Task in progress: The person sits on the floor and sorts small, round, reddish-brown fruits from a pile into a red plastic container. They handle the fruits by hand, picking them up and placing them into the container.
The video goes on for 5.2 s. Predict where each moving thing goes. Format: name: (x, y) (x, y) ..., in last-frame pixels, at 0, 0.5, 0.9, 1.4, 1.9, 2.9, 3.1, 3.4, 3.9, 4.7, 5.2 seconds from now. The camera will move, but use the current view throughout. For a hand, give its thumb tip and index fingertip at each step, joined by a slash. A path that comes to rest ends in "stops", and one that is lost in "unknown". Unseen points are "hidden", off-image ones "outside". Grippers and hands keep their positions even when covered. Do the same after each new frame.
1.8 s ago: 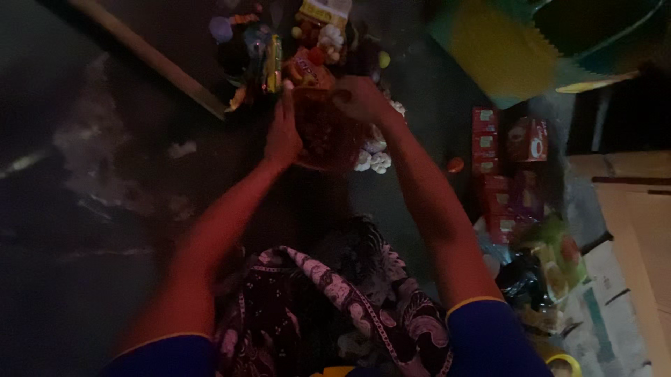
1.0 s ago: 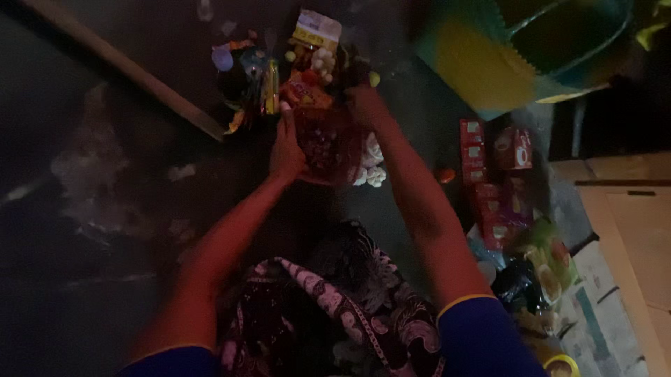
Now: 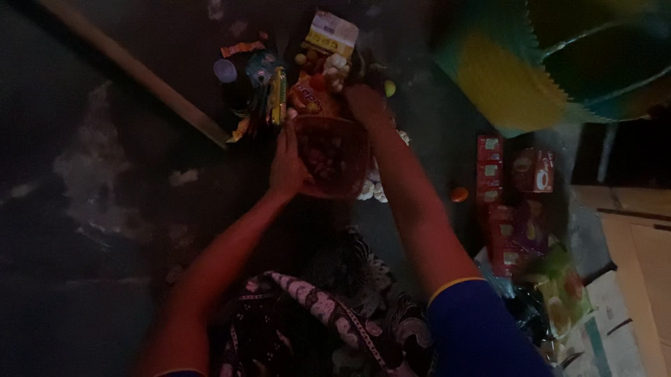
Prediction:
left hand: (317, 170)/(288, 119) (296, 157)/(286, 121) (295, 155)/(284, 121) (301, 158)/(283, 120) (308, 158)/(285, 122) (310, 158)/(282, 122) (308, 156)/(283, 123) (301, 156)/(284, 121) (296, 155)/(281, 120) (287, 159)/(277, 124) (285, 159)/(278, 126)
right hand: (348, 101)/(349, 93) (335, 123)/(341, 107) (329, 145)/(328, 127) (356, 93)/(356, 86) (351, 85)/(346, 73) (354, 94)/(348, 88) (353, 93)/(350, 85) (340, 100)/(344, 85) (324, 144)/(313, 127) (317, 101)/(315, 91) (314, 109)/(309, 102)

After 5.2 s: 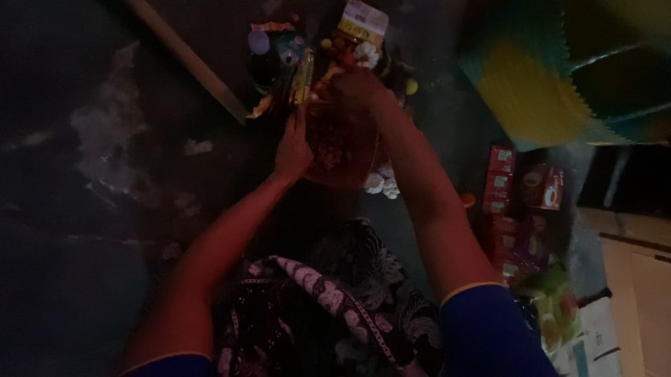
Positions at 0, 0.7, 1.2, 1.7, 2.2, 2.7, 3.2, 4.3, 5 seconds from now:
orange-yellow snack packet: (328, 82) (349, 93) (350, 94) (350, 94) hidden hidden hidden hidden hidden
yellow-green lime: (411, 87) (411, 87) (411, 87) (424, 84) (430, 104) stops
right hand: (337, 92)/(333, 84) (361, 77)/(354, 62) (347, 72)/(359, 60) (343, 71)/(363, 65) (335, 75)/(349, 64) (328, 88)/(334, 70) (343, 86)/(349, 68) (330, 81)/(340, 62) (328, 120)/(329, 101)

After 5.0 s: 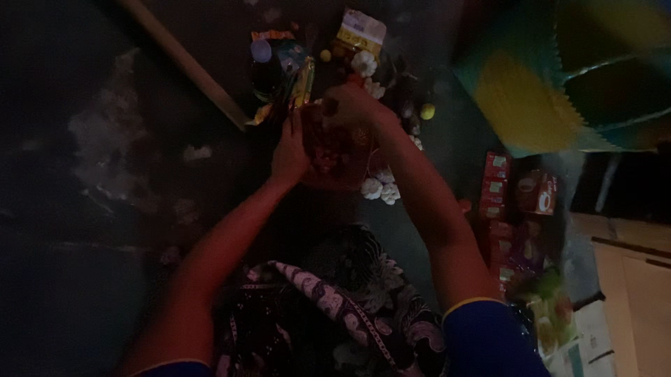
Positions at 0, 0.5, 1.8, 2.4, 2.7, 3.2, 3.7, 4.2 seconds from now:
right hand: (325, 126)/(326, 107) (334, 97)/(341, 91) (332, 84)/(342, 76) (331, 82)/(341, 73) (323, 111)/(330, 99) (327, 130)/(329, 117) (343, 88)/(345, 84) (335, 74)/(340, 70)

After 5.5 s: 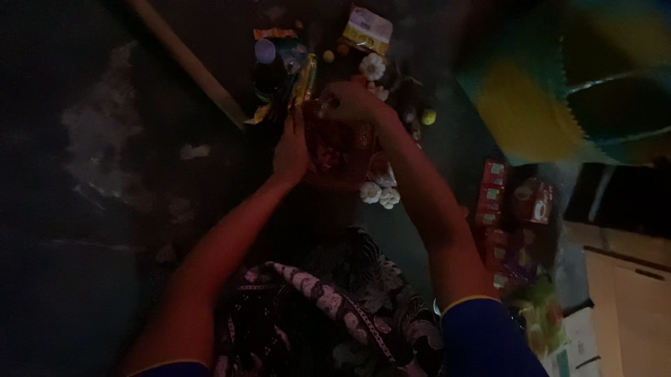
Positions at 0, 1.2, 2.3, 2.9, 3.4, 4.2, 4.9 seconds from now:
left hand: (306, 140)/(297, 105) (305, 129)/(291, 96) (311, 135)/(300, 107) (307, 140)/(298, 102) (305, 143)/(299, 104) (304, 154)/(296, 116) (303, 157)/(298, 122)
right hand: (322, 117)/(326, 100) (298, 24)/(298, 14) (328, 68)/(330, 60) (341, 100)/(342, 95) (343, 95)/(349, 92) (335, 130)/(338, 123) (333, 134)/(334, 129)

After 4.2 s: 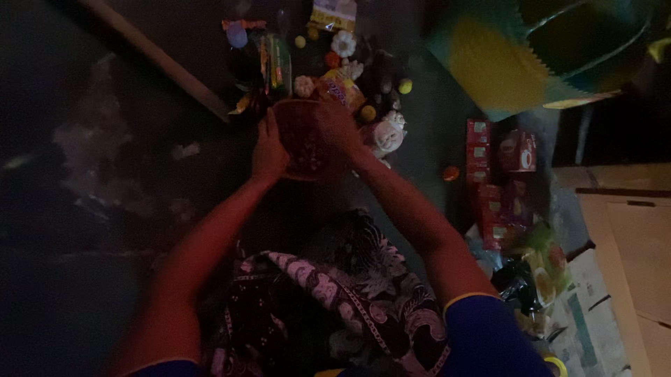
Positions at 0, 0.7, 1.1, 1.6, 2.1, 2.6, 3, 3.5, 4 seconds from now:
red plastic container: (310, 140) (311, 146) (314, 148) (299, 148) (295, 148) (296, 153) (295, 154) (299, 150) (299, 149)
orange-yellow snack packet: (342, 90) (342, 90) (335, 84) (347, 95) (360, 89) (362, 95) stops
left hand: (283, 146)/(270, 108) (283, 149)/(273, 114) (289, 156)/(272, 116) (274, 148)/(255, 115) (262, 142)/(253, 114) (271, 153)/(258, 117) stops
right hand: (310, 117)/(312, 110) (309, 122)/(310, 117) (335, 101)/(337, 100) (356, 94)/(359, 94) (349, 104)/(351, 103) (332, 118)/(337, 115) (325, 105)/(329, 101) (297, 126)/(290, 119) (303, 108)/(306, 100)

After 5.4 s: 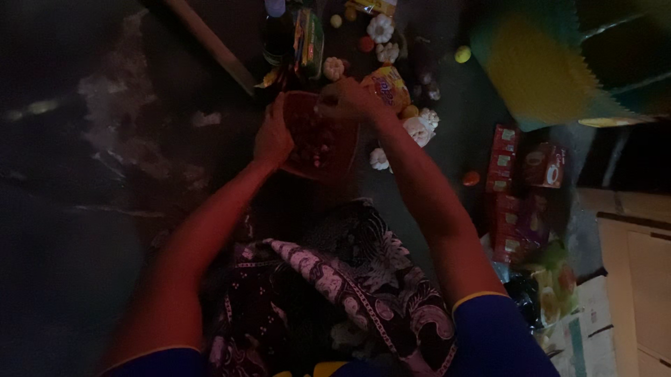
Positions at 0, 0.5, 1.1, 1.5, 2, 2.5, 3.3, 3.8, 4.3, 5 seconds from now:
red plastic container: (319, 136) (319, 134) (322, 139) (321, 138) (321, 128) (322, 126) stops
left hand: (286, 128)/(280, 92) (288, 128)/(281, 91) (292, 134)/(287, 96) (296, 137)/(284, 93) (289, 124)/(278, 86) stops
right hand: (321, 110)/(322, 104) (347, 78)/(348, 72) (344, 76)/(344, 63) (349, 76)/(349, 72) (323, 90)/(326, 84) (356, 71)/(354, 64) (350, 78)/(352, 69) (345, 70)/(349, 64) (331, 97)/(329, 86) (350, 85)/(348, 76)

